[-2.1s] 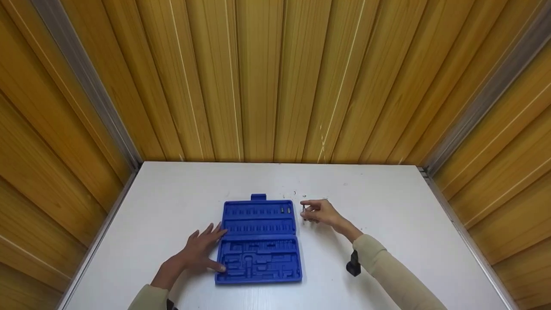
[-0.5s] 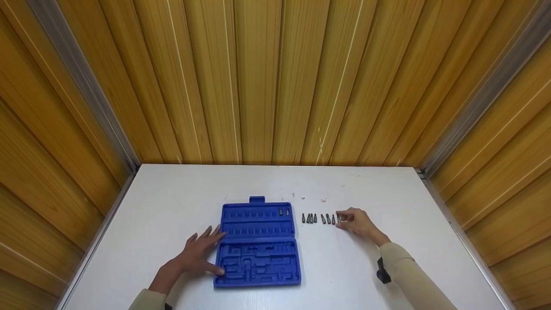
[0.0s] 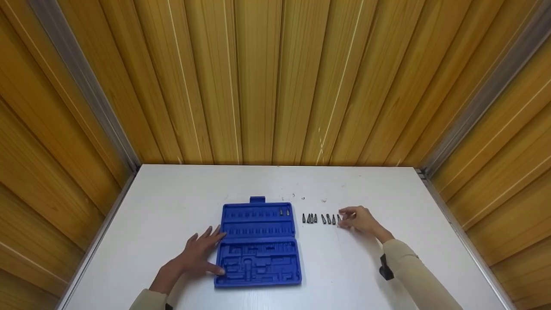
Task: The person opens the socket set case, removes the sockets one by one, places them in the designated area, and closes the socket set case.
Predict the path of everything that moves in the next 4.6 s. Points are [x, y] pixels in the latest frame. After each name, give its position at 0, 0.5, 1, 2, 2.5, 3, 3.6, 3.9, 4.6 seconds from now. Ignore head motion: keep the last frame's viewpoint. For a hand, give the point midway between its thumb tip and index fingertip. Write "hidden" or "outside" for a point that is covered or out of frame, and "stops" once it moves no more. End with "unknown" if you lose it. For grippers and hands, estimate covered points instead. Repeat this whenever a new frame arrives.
small metal bit socket: [281, 213] [281, 213] [281, 213] [282, 210] [281, 210] [287, 209] [289, 205] [294, 205] [312, 206]
right hand: [344, 220] [319, 211] [291, 211] [285, 214] [286, 214] [291, 210] [294, 205] [299, 206] [315, 210]

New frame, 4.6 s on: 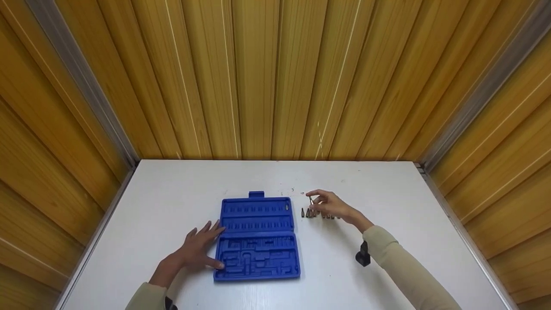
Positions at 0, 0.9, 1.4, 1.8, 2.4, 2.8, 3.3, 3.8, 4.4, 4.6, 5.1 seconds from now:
small metal bit socket: [311, 201] [346, 206] [353, 210] [354, 212] [347, 213] stops
right hand: [314, 204] [349, 208] [356, 213] [358, 216] [350, 216] [349, 211] [308, 203] [292, 208] stops

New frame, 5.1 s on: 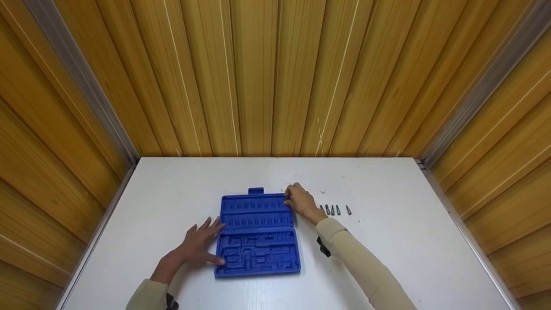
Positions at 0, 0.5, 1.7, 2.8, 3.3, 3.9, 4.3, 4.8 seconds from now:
small metal bit socket: [287, 199] [287, 199] [303, 196] [359, 199] [356, 208] stops
left hand: [228, 245] [228, 245] [228, 245] [229, 246] [228, 246] [228, 245] [227, 241] [223, 217]
right hand: [290, 203] [290, 202] [306, 199] [362, 201] [360, 210] [360, 212] [349, 208] [310, 208]

